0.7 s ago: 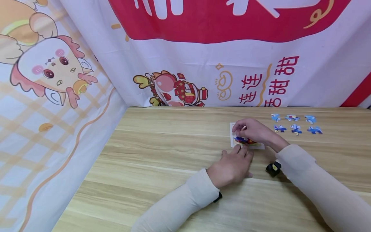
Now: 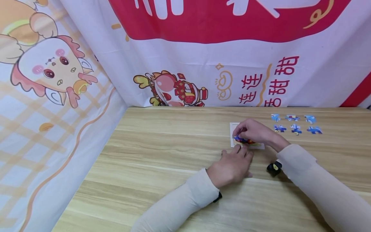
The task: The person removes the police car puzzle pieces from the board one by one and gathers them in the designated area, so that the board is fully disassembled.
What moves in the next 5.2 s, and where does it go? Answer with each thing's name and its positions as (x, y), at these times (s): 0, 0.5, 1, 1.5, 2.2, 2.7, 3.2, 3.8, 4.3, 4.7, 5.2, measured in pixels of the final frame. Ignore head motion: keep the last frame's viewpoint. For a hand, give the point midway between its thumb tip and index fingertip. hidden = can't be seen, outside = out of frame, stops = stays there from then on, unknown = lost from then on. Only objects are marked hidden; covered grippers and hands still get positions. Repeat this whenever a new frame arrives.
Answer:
blue and yellow corner puzzle piece: (238, 139) (237, 139) (238, 137) (247, 134) (273, 133) (282, 139) stops
right hand: (233, 136) (233, 137) (234, 134) (242, 130) (267, 129) (275, 135) stops

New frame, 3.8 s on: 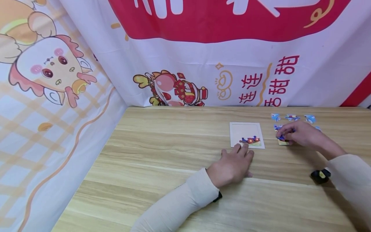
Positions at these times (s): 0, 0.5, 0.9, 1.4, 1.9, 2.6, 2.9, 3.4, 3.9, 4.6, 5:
left hand: (249, 164) (249, 164) (249, 163) (249, 163) (248, 162) (241, 161) stops
right hand: (277, 136) (278, 137) (278, 137) (277, 136) (262, 133) (245, 135) stops

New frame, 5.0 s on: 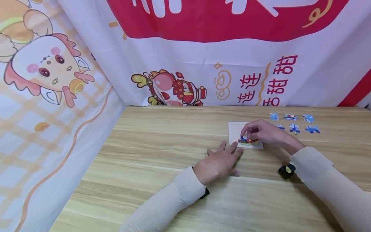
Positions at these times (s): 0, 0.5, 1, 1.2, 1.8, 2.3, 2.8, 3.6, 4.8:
blue and red edge puzzle piece: (246, 140) (252, 136) (276, 134) (286, 135) (297, 140) (298, 140) (297, 140) (297, 140) hidden
right hand: (242, 136) (249, 130) (271, 128) (281, 130) (293, 135) (293, 135) (292, 137) (291, 136) (257, 134)

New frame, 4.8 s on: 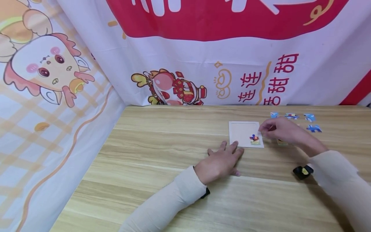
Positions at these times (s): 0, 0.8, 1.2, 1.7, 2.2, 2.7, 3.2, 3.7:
blue, red and green corner puzzle piece: (255, 139) (255, 139) (255, 139) (255, 139) (255, 139) (255, 139) (272, 138) (302, 138)
right hand: (257, 133) (252, 136) (251, 135) (251, 136) (251, 135) (252, 134) (267, 132) (295, 133)

